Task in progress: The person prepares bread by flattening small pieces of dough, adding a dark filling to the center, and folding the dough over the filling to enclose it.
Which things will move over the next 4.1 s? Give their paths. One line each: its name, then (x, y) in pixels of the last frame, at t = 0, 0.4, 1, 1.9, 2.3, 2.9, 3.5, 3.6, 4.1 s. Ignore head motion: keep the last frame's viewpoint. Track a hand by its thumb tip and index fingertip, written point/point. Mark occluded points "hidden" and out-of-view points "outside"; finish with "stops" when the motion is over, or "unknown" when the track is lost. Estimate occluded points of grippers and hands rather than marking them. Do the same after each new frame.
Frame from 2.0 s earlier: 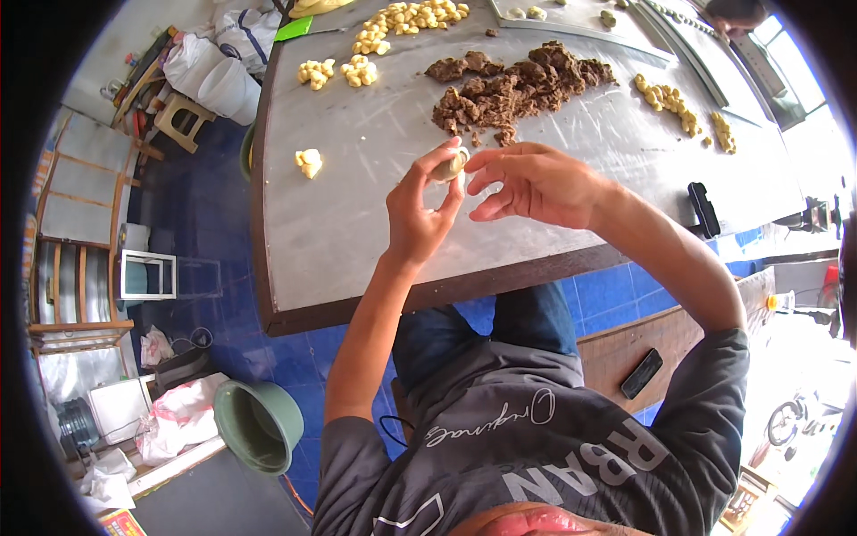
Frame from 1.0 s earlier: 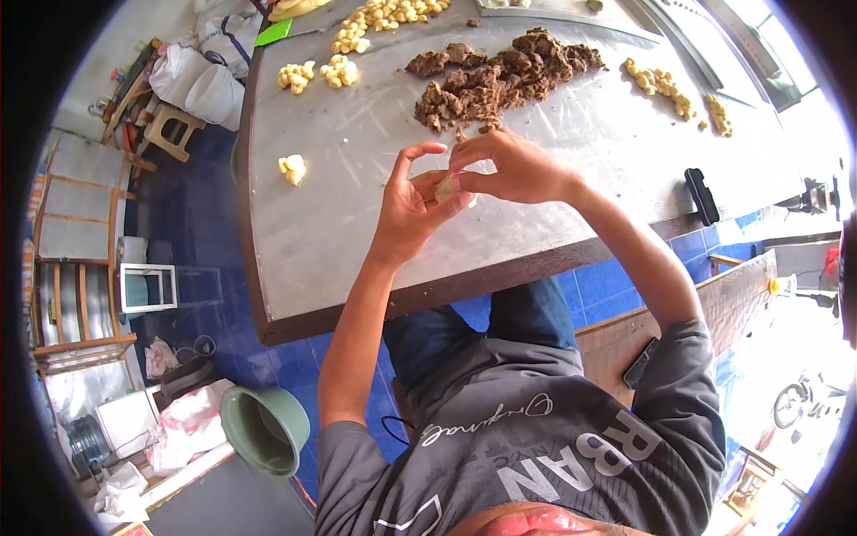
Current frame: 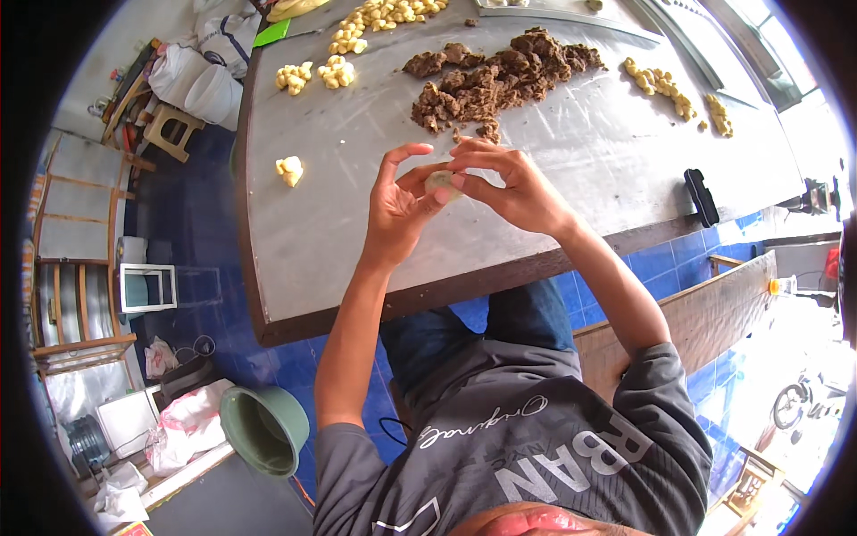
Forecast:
left hand: (447, 190)/(428, 150) (446, 187)/(426, 150) (434, 178)/(434, 160) (441, 181)/(437, 164) (448, 192)/(441, 171) stops
right hand: (454, 187)/(448, 171) (454, 200)/(445, 181) (450, 195)/(451, 176) (460, 187)/(455, 176) (458, 188)/(461, 127) (447, 211)/(443, 171) (447, 219)/(447, 179) (450, 215)/(450, 176) (453, 228)/(450, 195)

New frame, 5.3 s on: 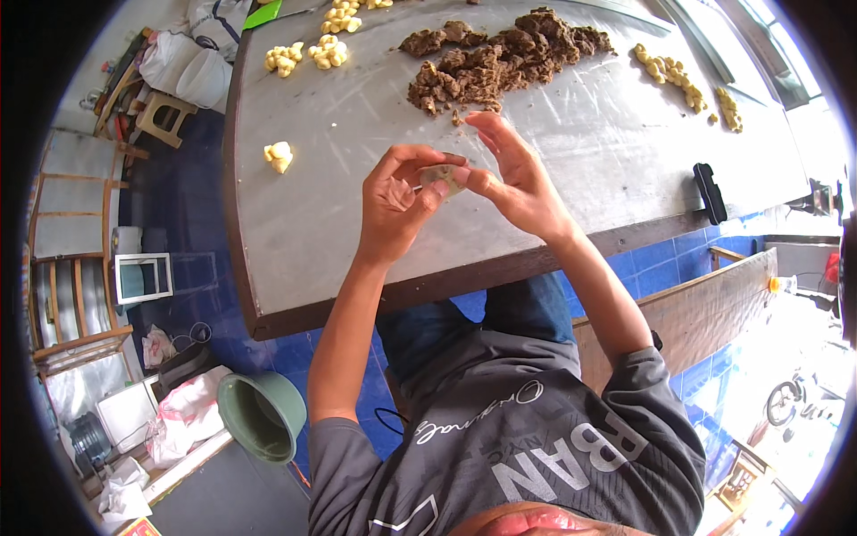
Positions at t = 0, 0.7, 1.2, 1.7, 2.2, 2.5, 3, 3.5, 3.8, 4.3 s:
pale dough piece with dark filling: (442, 178) (441, 180) (436, 170) (446, 173) (418, 148) (420, 148) (420, 151) (454, 159) (441, 159) (456, 172)
left hand: (446, 186)/(442, 162) (440, 177)/(433, 149) (415, 150)/(425, 128) (418, 153)/(437, 134) (402, 152)/(393, 119) (407, 156)/(385, 113) (426, 166)/(394, 128) (459, 186)/(459, 167) (450, 180)/(435, 153) (442, 171)/(425, 133)
right hand: (455, 180)/(465, 121) (443, 208)/(450, 141) (440, 203)/(441, 140) (455, 197)/(445, 136) (418, 181)/(422, 176) (428, 176)/(423, 185) (451, 167)/(438, 177) (492, 162)/(464, 175) (499, 175)/(462, 174) (453, 161)/(473, 105)

